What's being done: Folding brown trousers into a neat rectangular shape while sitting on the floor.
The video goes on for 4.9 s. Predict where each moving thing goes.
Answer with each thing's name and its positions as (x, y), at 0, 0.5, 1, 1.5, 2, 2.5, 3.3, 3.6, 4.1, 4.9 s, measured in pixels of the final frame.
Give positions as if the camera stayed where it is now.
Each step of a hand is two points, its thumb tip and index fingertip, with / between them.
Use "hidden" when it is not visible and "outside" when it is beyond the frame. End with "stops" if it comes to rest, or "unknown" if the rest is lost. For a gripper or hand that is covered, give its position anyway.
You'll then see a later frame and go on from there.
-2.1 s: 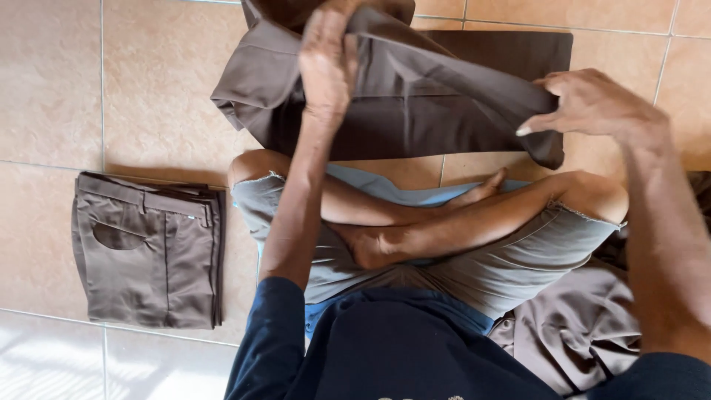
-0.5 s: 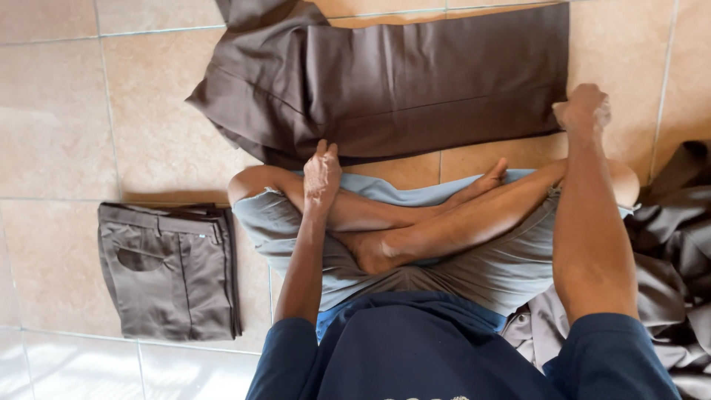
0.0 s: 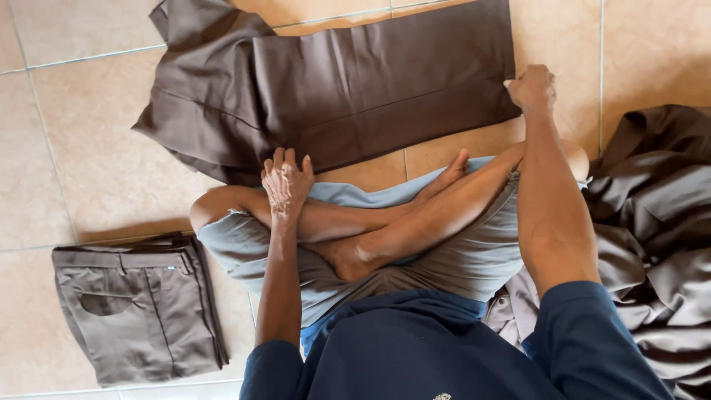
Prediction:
brown trousers: (333, 94) (332, 94) (350, 93) (264, 112) (293, 107) (359, 87) (345, 85) (355, 84) (354, 68) (354, 73)
left hand: (305, 162)/(294, 161) (331, 138)/(318, 119) (399, 137)/(383, 108) (301, 124)/(317, 102) (288, 131)/(319, 123) (289, 162)/(302, 170) (225, 131)/(215, 129) (230, 157)/(227, 164) (407, 75)/(375, 67) (414, 53)/(397, 53)
right hand: (512, 82)/(519, 86) (510, 86)/(521, 88) (571, 38)/(583, 29) (333, 48)/(329, 46) (418, 90)/(427, 89) (467, 83)/(481, 61) (391, 120)/(389, 83) (399, 118)/(397, 80) (413, 127)/(415, 117) (400, 132)/(404, 108)

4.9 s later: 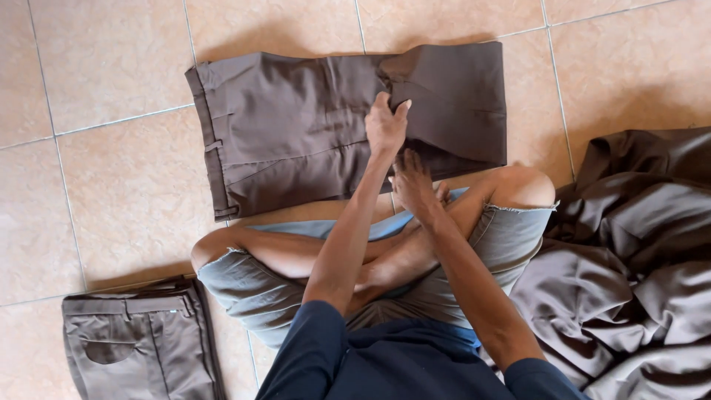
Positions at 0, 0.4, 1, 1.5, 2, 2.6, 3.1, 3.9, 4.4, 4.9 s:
brown trousers: (350, 124) (342, 125) (337, 129) (337, 130) (360, 139) (286, 170) (351, 132) (365, 136) (326, 120) (324, 117)
left hand: (404, 107)/(389, 106) (378, 145)/(363, 150) (359, 158)/(357, 156) (361, 160)/(353, 144) (388, 170)/(385, 158) (332, 180)/(358, 174) (395, 209)/(385, 208) (324, 175)/(294, 176) (322, 160)/(319, 143) (355, 187)/(354, 173)
right hand: (395, 176)/(397, 153) (416, 185)/(424, 178) (467, 128)/(476, 122) (489, 124)/(504, 127) (528, 96)/(535, 92) (326, 140)/(344, 127) (417, 128)/(436, 121) (385, 149)/(412, 123) (360, 110)/(377, 105) (406, 141)/(392, 150)

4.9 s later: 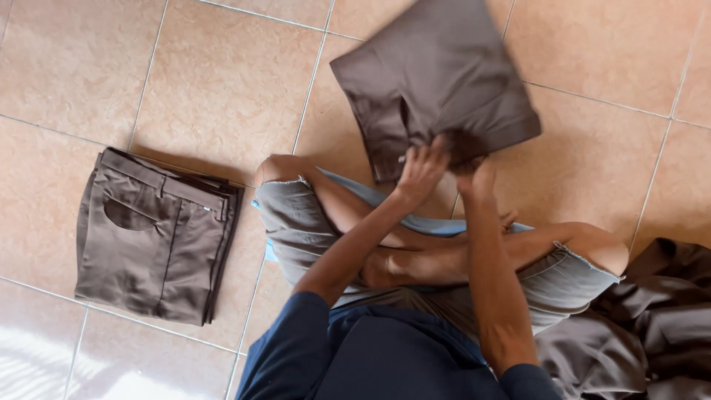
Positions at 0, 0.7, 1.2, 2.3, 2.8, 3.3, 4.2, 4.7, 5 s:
brown trousers: (439, 89) (440, 99) (446, 106) (462, 109) (453, 107) (454, 117) (402, 93) (193, 184) (87, 341)
left hand: (439, 163)/(448, 149) (382, 156)/(366, 154) (391, 161)/(384, 166) (416, 69)/(414, 41) (390, 85)/(376, 65) (391, 115)/(377, 112) (313, 108)/(307, 80) (91, 273)/(55, 256) outside
right hand: (498, 144)/(477, 148) (429, 160)/(431, 173) (426, 158)/(429, 175) (489, 138)/(517, 124) (489, 135)/(515, 122) (496, 136)/(527, 137) (473, 101)/(472, 70) (258, 143)/(224, 116) (79, 281)/(24, 274)

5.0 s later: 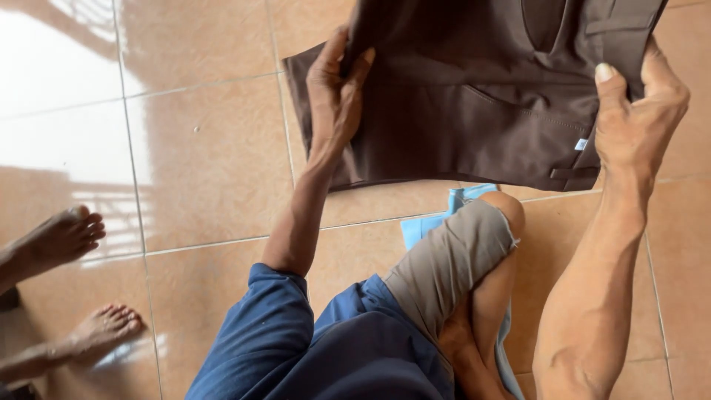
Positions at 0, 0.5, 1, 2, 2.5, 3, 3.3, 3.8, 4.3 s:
brown trousers: (483, 89) (192, 173) (235, 193) (377, 185) stops
left hand: (372, 56)/(366, 20) (207, 185)/(200, 170) (217, 224)/(208, 219) (311, 144)/(279, 134) (630, 281)/(639, 223) outside outside outside outside
right hand: (605, 73)/(616, 32) (358, 130)/(351, 107) (333, 181)/(343, 168) (457, 163)/(472, 150) outside outside outside outside outside

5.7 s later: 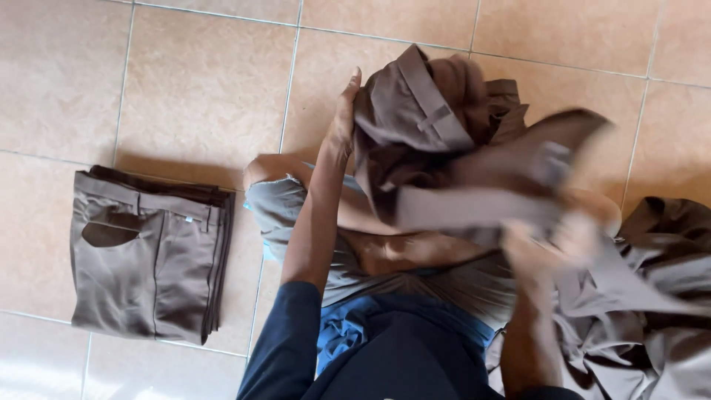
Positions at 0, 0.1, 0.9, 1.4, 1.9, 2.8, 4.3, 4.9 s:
brown trousers: (450, 144) (438, 154) (404, 141) (405, 152) (398, 159) (436, 110) (453, 140) (440, 117)
left hand: (370, 92)/(381, 86) (382, 128)/(357, 101) (301, 154)/(303, 139) (407, 118)/(392, 107) (362, 114)/(373, 102) (409, 201)/(404, 178) (364, 154)/(368, 143) (474, 197)/(470, 126)
right hand: (548, 211)/(546, 231) (433, 204)/(460, 176) (420, 156)/(434, 140) (409, 201)/(417, 192) (470, 138)/(470, 129) (438, 124)/(440, 122) (521, 143)/(516, 139) (484, 183)/(485, 165)

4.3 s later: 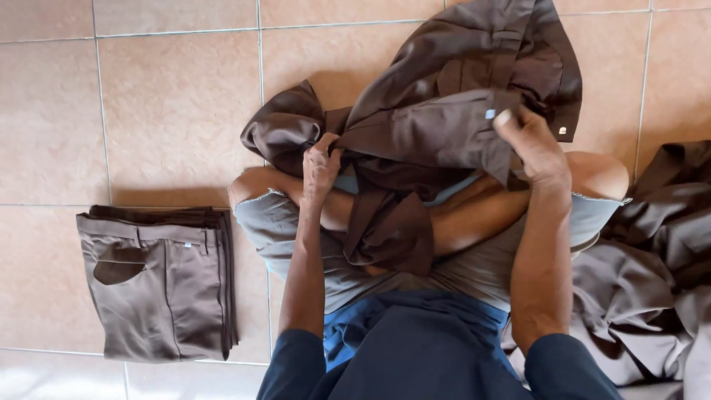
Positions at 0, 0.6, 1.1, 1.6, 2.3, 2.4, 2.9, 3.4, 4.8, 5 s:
brown trousers: (428, 122) (403, 105) (390, 124) (374, 137) (376, 138) (377, 139) (372, 137) (377, 148) (344, 156) (337, 153)
left hand: (338, 151)/(341, 138) (448, 187)/(432, 113) (425, 172)/(424, 147) (277, 119)/(288, 128) (290, 129)/(297, 131) (287, 130)/(295, 131) (288, 132)/(292, 132) (406, 117)/(400, 94) (408, 156)/(402, 134) (387, 121)/(373, 106)
right hand: (497, 117)/(494, 112) (458, 169)/(457, 150) (448, 166)/(436, 159) (493, 172)/(477, 130) (462, 178)/(450, 140) (458, 168)/(450, 138) (472, 156)/(466, 144) (504, 162)/(503, 154) (421, 181)/(452, 158) (353, 238)/(354, 206)

